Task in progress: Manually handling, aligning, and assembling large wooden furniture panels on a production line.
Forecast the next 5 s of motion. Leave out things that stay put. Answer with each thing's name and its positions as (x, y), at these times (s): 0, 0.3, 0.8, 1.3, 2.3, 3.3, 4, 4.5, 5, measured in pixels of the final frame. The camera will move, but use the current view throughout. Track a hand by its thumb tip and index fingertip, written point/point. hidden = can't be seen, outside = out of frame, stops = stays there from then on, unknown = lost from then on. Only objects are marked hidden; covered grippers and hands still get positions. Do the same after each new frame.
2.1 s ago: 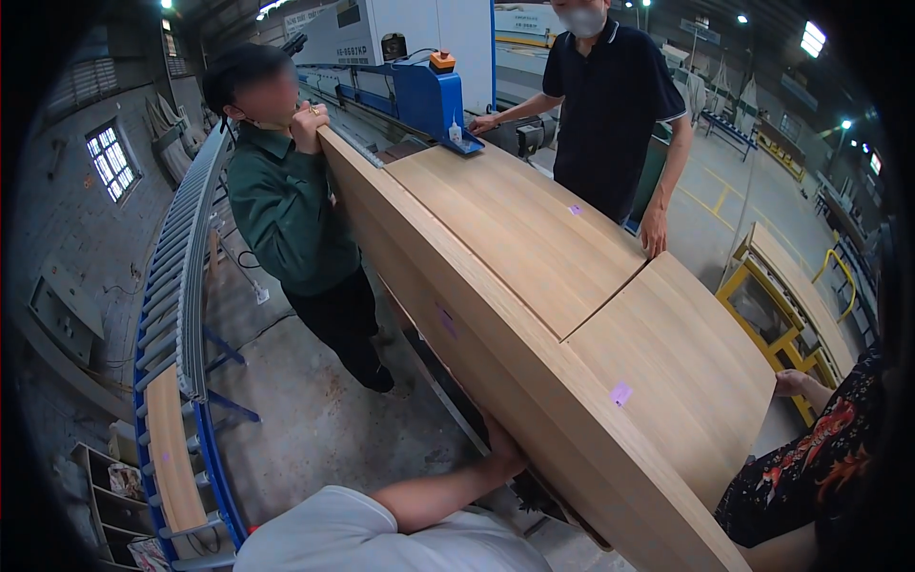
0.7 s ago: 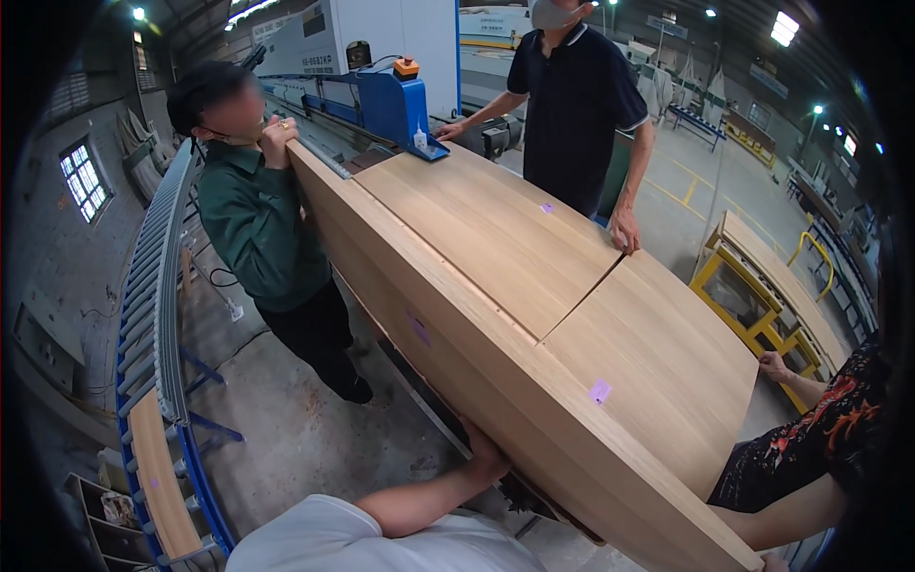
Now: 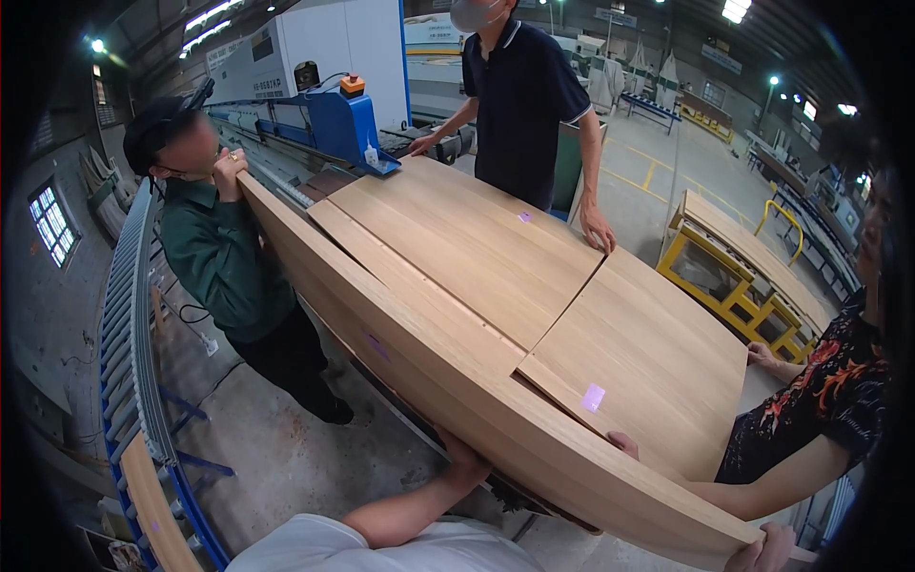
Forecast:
long wooden panel: (455, 396) (455, 393) (460, 398) (483, 424) (486, 426) (495, 446) (514, 469) (530, 484) (538, 479)
left hand: (434, 424)/(475, 404) (433, 426)/(478, 405) (431, 426)/(472, 405) (445, 422)/(472, 407) (438, 425)/(485, 408) (505, 445)/(513, 428) (478, 431)/(498, 417) (503, 455)/(511, 435) (506, 448)/(514, 435)
right hand: (737, 508)/(750, 490) (751, 525)/(761, 508) (761, 540)/(766, 524) (759, 548)/(763, 540) (761, 549)/(762, 541) (763, 554)/(764, 549) (749, 562)/(763, 542) (691, 543)/(725, 515) (689, 542)/(725, 521)

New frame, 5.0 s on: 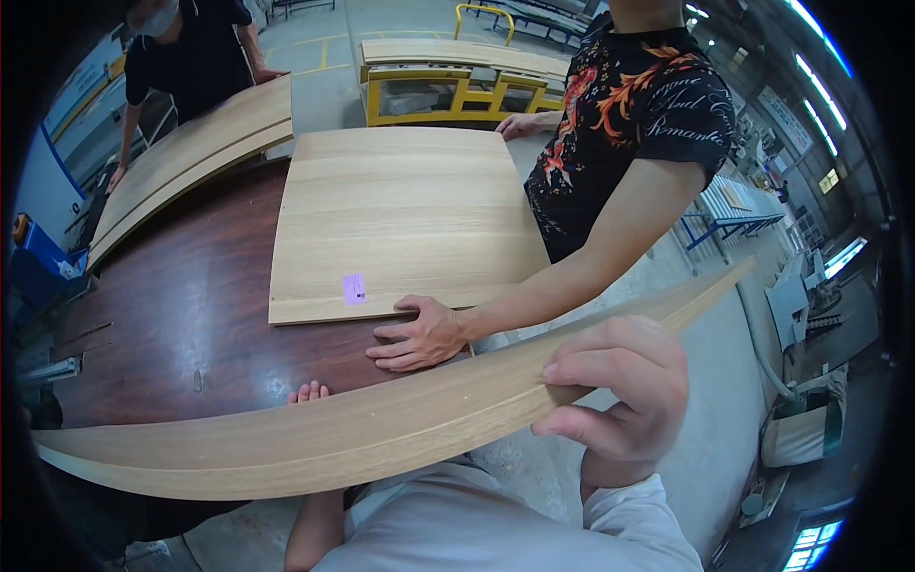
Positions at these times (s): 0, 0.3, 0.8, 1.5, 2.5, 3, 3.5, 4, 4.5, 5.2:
long wooden panel: (350, 436) (342, 431) (343, 424) (433, 430) (451, 428) (456, 425) (421, 388) (382, 384) (358, 405) (342, 419)
left hand: (333, 403)/(324, 389) (338, 408)/(323, 389) (331, 408)/(321, 388) (326, 396)/(319, 387) (328, 399)/(320, 389) (323, 397)/(316, 390) (282, 405)/(294, 381) (261, 417)/(271, 379) (283, 412)/(289, 387) (285, 418)/(287, 390)
right hand: (523, 443)/(560, 372) (524, 428)/(542, 375) (524, 423)/(543, 374) (555, 439)/(607, 376) (595, 441)/(688, 319) (654, 383)/(681, 328) (652, 343)/(666, 310) (618, 343)/(645, 308) (571, 376)/(608, 326) (572, 379)/(609, 328)

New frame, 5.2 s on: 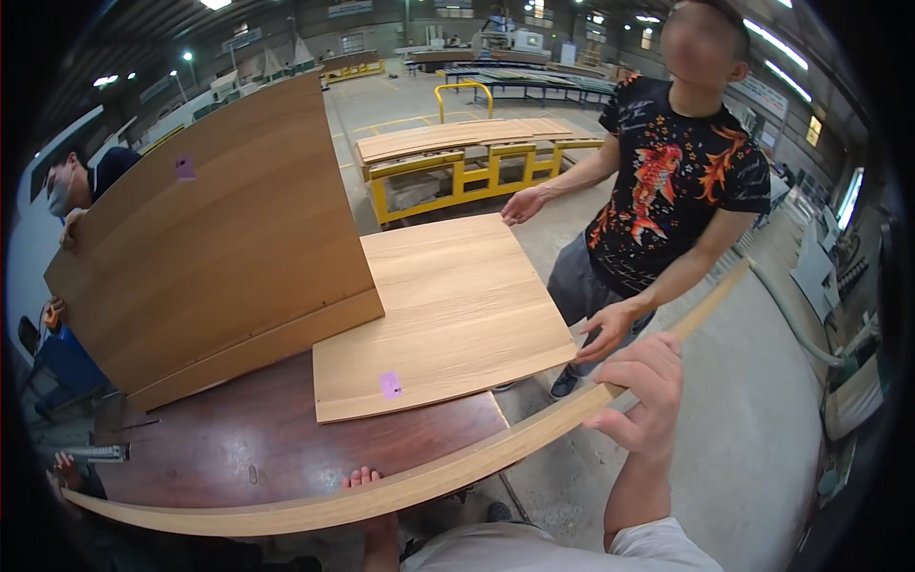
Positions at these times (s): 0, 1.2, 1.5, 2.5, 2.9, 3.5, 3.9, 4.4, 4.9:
long wooden panel: (393, 493) (386, 483) (387, 478) (326, 470) (300, 467) (293, 472) (296, 470) (299, 464) (296, 463)
left hand: (341, 502)/(341, 477) (343, 492)/(346, 470) (348, 487)/(351, 465) (352, 482)/(353, 463) (341, 486)/(347, 454) unknown
right hand: (577, 428)/(608, 378) (582, 401)/(611, 358) (595, 388)/(619, 349) (612, 354)/(614, 328) (612, 340)/(611, 318) (619, 341)/(617, 323) (619, 342)/(620, 325) (619, 338)/(616, 319) (614, 339)/(614, 317)

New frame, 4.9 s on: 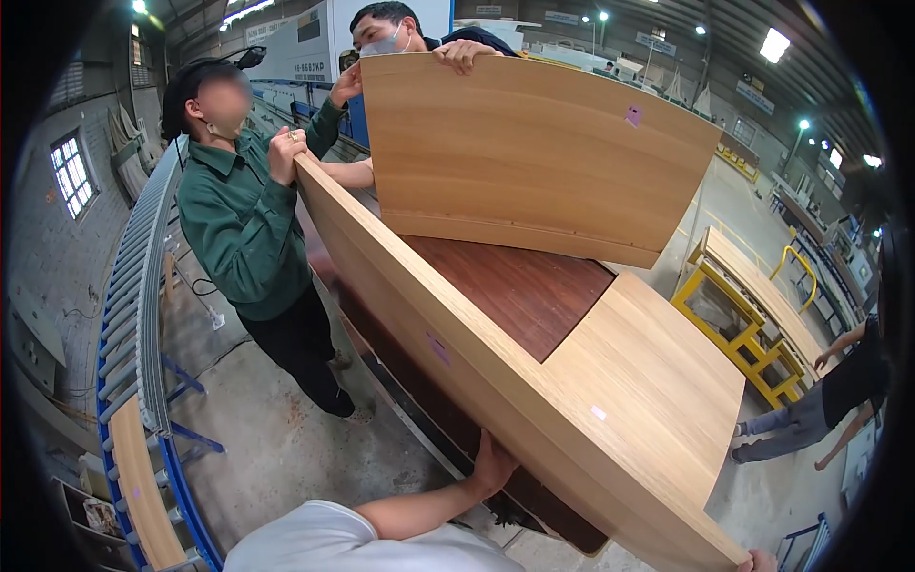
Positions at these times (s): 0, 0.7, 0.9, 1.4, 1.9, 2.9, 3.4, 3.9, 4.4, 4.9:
long wooden panel: (500, 389) (509, 386) (509, 383) (517, 383) (512, 388) (511, 383) (511, 381) (539, 435) (565, 450) (629, 480)
right hand: (751, 558)/(754, 548) outside/(741, 566) outside/(736, 570) outside outside (741, 563)/(743, 568) (753, 563)/outside (756, 559)/outside (755, 547)/(741, 561) (751, 554)/(739, 560)

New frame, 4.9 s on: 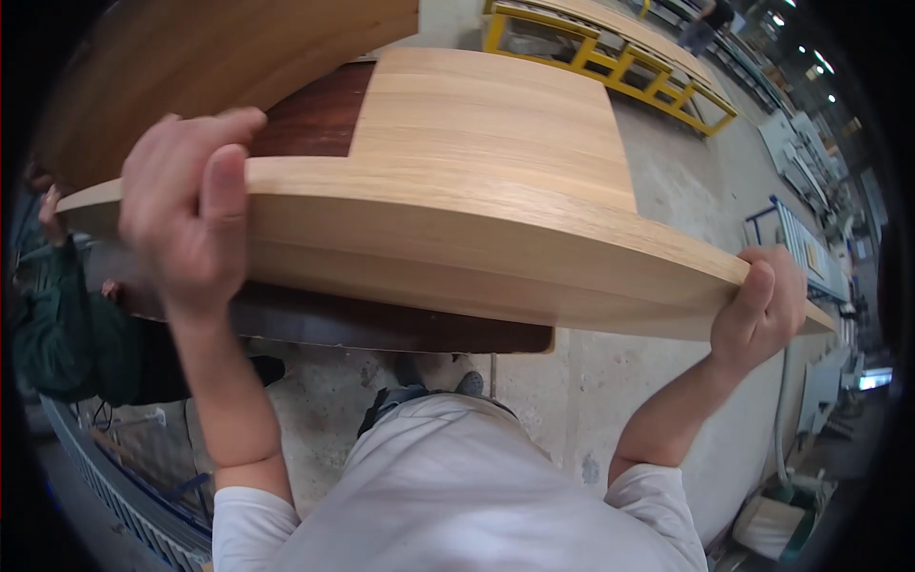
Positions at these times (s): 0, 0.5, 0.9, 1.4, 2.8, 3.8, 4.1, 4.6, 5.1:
long wooden panel: (429, 243) (338, 303) (354, 287) (311, 282) (195, 260) (240, 229) (240, 222) (244, 220) (220, 220)
left hand: (248, 133)/(251, 117) (279, 149)/(259, 186) (257, 142)/(250, 170) (284, 142)/(248, 184) (200, 162)/(173, 192) outside (257, 38)/(249, 49) (249, 53)/(251, 62) (239, 52)/(244, 62)
right hand: (767, 260)/(746, 270) (744, 268)/(746, 258) (736, 270)/(744, 263) (736, 253)/(739, 273) (588, 173)/(632, 226) (599, 158)/(640, 223) (590, 162)/(631, 221) (593, 148)/(625, 206) (504, 119)/(567, 192)

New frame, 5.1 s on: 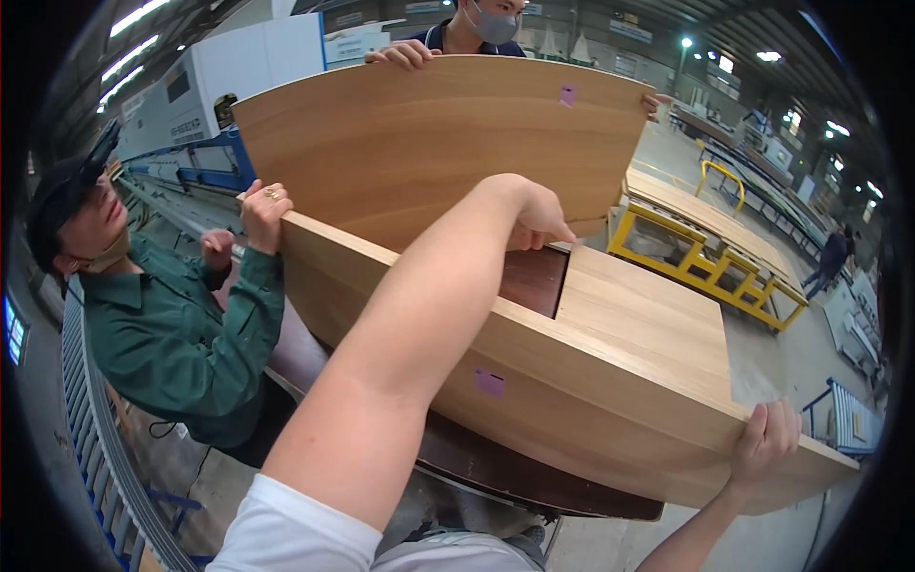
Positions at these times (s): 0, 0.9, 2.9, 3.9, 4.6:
long wooden panel: (522, 379) (530, 382) (537, 386) (552, 397) (549, 393)
left hand: (570, 242)/(549, 241) (554, 229)/(536, 229) (558, 233)/(541, 233) stops

